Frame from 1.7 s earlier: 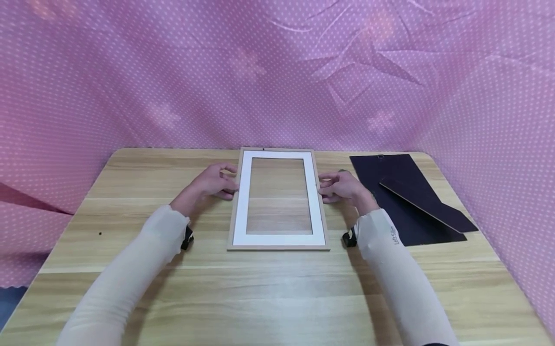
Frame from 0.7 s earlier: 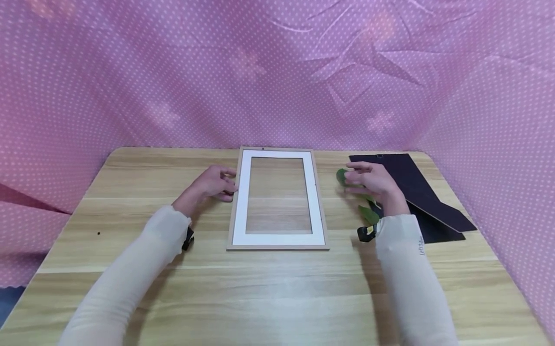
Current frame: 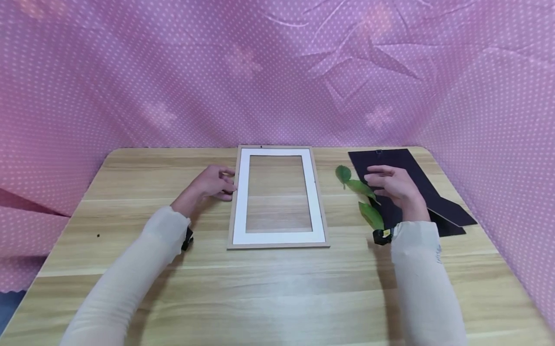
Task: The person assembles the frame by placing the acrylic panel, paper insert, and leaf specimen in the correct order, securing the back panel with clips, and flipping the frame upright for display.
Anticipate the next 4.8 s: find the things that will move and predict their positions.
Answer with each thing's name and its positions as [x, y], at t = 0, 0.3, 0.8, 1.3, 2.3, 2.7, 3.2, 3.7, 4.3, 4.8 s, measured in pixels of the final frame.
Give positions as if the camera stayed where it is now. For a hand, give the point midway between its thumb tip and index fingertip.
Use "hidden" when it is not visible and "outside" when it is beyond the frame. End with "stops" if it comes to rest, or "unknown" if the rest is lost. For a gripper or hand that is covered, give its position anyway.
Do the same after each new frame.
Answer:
slender light green leaf: [360, 187] [360, 187] [360, 187] [360, 187] [362, 183] [366, 176] [364, 166] [355, 159] [336, 152] [322, 150]
right hand: [361, 173] [369, 178] [374, 189] [373, 200] [371, 200] [375, 193] [371, 185] [362, 176] [348, 167] [337, 166]

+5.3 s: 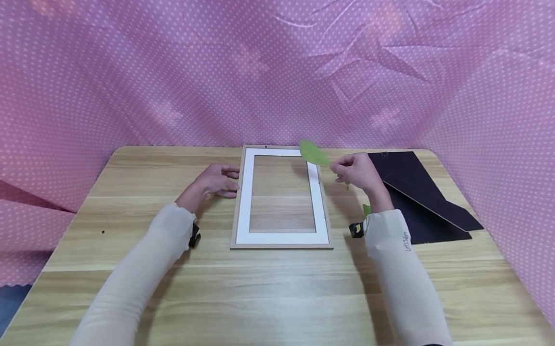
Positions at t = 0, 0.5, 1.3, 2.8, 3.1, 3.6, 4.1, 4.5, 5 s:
slender light green leaf: [313, 154] [303, 153] [291, 156] [274, 167] stops
right hand: [328, 167] [319, 166] [307, 167] [290, 174] [288, 175] [286, 174] [285, 174] [287, 173] [293, 168]

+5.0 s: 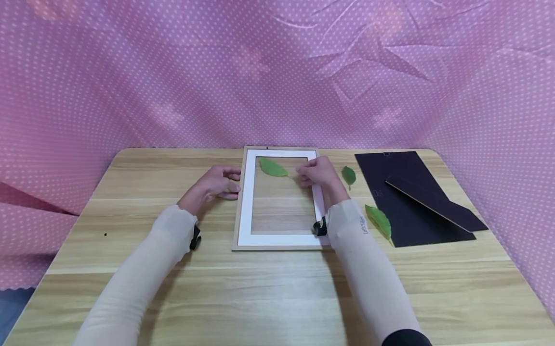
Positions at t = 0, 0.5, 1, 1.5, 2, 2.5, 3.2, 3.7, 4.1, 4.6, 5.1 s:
small dark green leaf: [349, 175] [349, 175] [349, 175] [349, 175] [349, 175] [349, 175] [339, 175] [341, 173] [337, 169] [334, 168] [332, 165]
right hand: [294, 170] [305, 170] [317, 167] [332, 168] [344, 175] [346, 185] [344, 187] [346, 184] [344, 176] stops

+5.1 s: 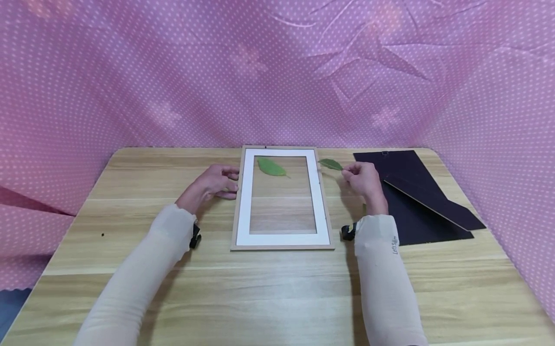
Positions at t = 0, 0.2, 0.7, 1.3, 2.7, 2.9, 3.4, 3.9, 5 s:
small dark green leaf: [330, 164] [331, 161] [324, 160] [315, 163] [298, 170] [295, 172] [291, 177] [287, 180] [283, 183]
right hand: [340, 172] [339, 171] [333, 170] [325, 171] [309, 176] [307, 177] [303, 181] [299, 184] [296, 189]

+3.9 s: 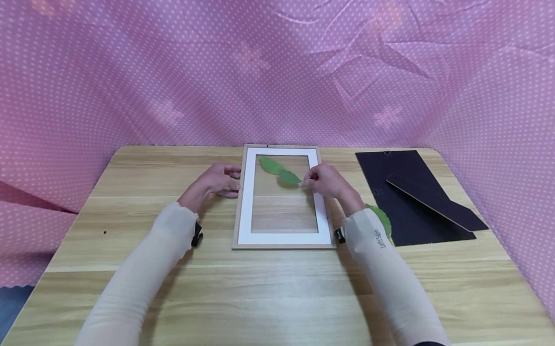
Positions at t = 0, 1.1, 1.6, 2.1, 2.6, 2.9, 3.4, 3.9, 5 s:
right hand: [302, 183] [298, 187] [298, 187] [299, 185] [301, 182] [305, 178] [315, 172] [331, 170] [363, 177]

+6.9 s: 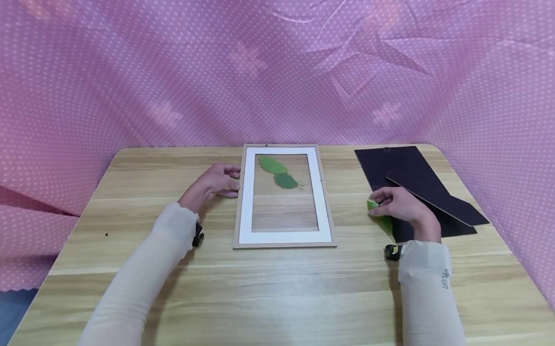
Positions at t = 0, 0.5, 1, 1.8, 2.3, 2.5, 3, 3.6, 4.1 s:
large green leaf: [382, 219] [381, 218] [377, 210] [361, 192] [350, 188] [346, 186] [338, 182] [325, 185] [315, 186]
right hand: [365, 206] [370, 204] [369, 199] [359, 183] [348, 178] [343, 177] [337, 175] [325, 176] [315, 177]

